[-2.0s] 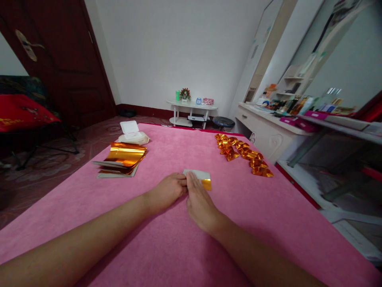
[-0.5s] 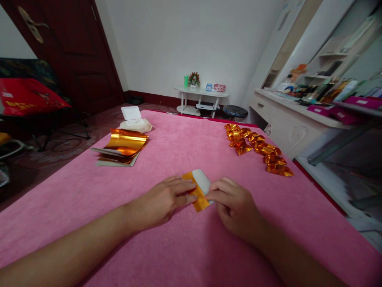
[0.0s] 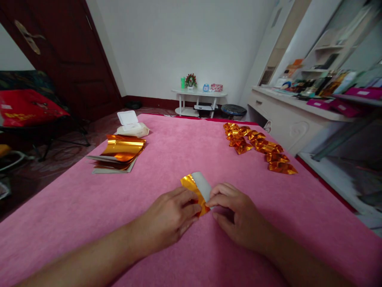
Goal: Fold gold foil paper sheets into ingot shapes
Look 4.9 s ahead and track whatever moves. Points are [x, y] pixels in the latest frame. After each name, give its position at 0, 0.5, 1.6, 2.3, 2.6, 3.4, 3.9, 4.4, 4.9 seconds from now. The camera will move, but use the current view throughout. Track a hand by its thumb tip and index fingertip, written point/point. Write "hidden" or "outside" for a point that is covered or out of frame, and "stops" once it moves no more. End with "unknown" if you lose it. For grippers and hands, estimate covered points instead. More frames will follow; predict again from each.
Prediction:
gold foil paper sheet with white backing: [198, 191] [199, 192] [202, 195] [202, 195] [201, 193] [202, 191] [204, 193] stops
right hand: [220, 213]/[208, 211] [207, 206]/[191, 191] [194, 179]/[182, 170] [210, 184]/[195, 179] [221, 204]/[209, 208] [217, 208]/[210, 209] [219, 210]/[211, 212] [217, 210]/[212, 211] [217, 210]/[215, 208]

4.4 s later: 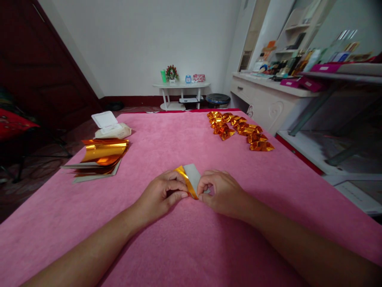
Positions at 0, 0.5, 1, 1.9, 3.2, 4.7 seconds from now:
gold foil paper sheet with white backing: [190, 181] [192, 181] [192, 181] [191, 180] [191, 184] [177, 185]
left hand: [190, 193]/[194, 197] [187, 190]/[188, 196] [186, 190]/[185, 194] [189, 190]/[184, 195] [178, 192]/[183, 178] [173, 169]/[174, 174]
right hand: [204, 194]/[200, 196] [204, 194]/[201, 192] [204, 195]/[201, 193] [200, 195]/[193, 197] [184, 173]/[181, 156] [185, 165]/[186, 164]

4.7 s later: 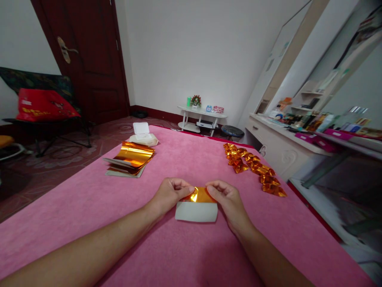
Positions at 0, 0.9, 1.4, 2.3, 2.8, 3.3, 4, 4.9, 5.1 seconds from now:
gold foil paper sheet with white backing: [197, 204] [204, 216] [191, 210] [184, 213] [187, 201] [183, 198] stops
left hand: [197, 188]/[194, 192] [204, 205]/[191, 210] [188, 189]/[176, 194] [188, 227]/[191, 215] [185, 226]/[192, 219] [178, 226]/[191, 220] [171, 231]/[183, 224] [173, 229]/[186, 223] [174, 229]/[188, 222]
right hand: [208, 187]/[207, 187] [204, 194]/[206, 204] [199, 203]/[201, 201] [202, 235]/[190, 225] [193, 219]/[188, 224] [190, 211]/[186, 216] [187, 209]/[186, 208] [189, 209]/[187, 208] [190, 210]/[188, 208]

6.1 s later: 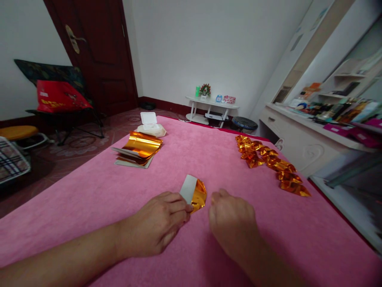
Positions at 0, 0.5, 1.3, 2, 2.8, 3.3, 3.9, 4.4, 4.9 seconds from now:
gold foil paper sheet with white backing: [193, 193] [191, 193] [185, 220] [185, 231] [177, 230] [173, 236] [199, 198] [199, 201] [199, 203]
right hand: [216, 205]/[213, 208] [199, 210]/[199, 203] [201, 209]/[193, 214] [202, 224]/[190, 221] [194, 223]/[192, 224] [190, 231]/[190, 232] [209, 199]/[206, 200] [208, 209]/[202, 213] [209, 211]/[205, 211]

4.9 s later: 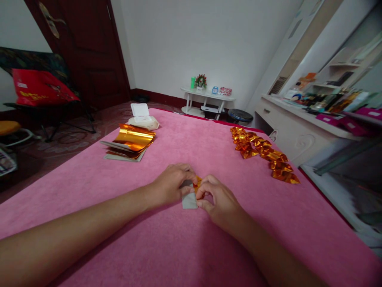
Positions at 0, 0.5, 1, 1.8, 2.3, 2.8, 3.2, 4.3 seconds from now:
gold foil paper sheet with white backing: [192, 194] [193, 187] stops
left hand: [193, 189]/[198, 187] [184, 198]/[198, 202] [188, 202]/[200, 208] [192, 194]/[190, 197] [193, 193]/[190, 198] [194, 195]/[190, 196] [194, 196]/[189, 193] [196, 196]/[196, 193]

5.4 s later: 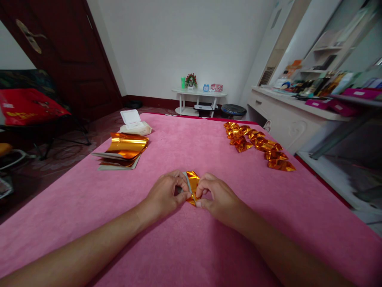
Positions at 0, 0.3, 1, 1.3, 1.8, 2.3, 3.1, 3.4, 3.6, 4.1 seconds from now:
left hand: [189, 193]/[187, 195] [189, 193]/[188, 195] [189, 194]/[189, 193] [192, 195]/[197, 196] [191, 196]/[198, 198] [193, 197]/[198, 198] [193, 198]/[198, 195] [192, 195]/[198, 195] [186, 189]/[197, 193] [180, 188]/[196, 192]
right hand: [200, 200]/[199, 199] [201, 195]/[198, 196] [201, 196]/[197, 195] [201, 195]/[201, 196] [197, 197]/[189, 206] [203, 198]/[192, 203] [210, 209]/[193, 216] [205, 212]/[192, 217] [202, 213]/[194, 216] [195, 198]/[188, 202]

